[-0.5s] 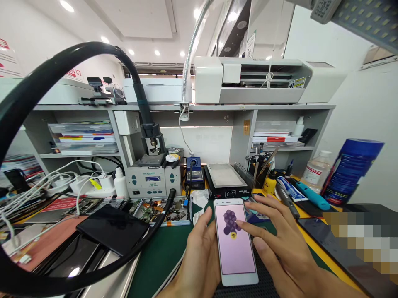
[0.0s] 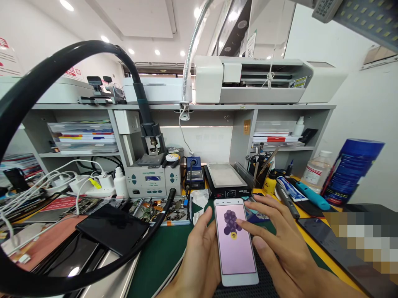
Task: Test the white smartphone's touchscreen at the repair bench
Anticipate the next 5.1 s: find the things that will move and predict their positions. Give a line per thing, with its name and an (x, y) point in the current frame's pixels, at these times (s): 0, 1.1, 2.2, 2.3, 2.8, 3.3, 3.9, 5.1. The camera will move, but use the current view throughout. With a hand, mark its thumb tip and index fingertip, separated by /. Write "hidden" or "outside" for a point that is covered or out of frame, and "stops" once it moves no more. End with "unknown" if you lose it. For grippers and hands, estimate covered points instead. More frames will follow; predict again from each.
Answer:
right hand: (262, 241)/(242, 225) (264, 238)/(244, 223) (263, 236)/(243, 218) (264, 235)/(244, 218) (261, 234)/(242, 217) (263, 235)/(244, 218) (261, 236)/(242, 217) (255, 243)/(238, 216)

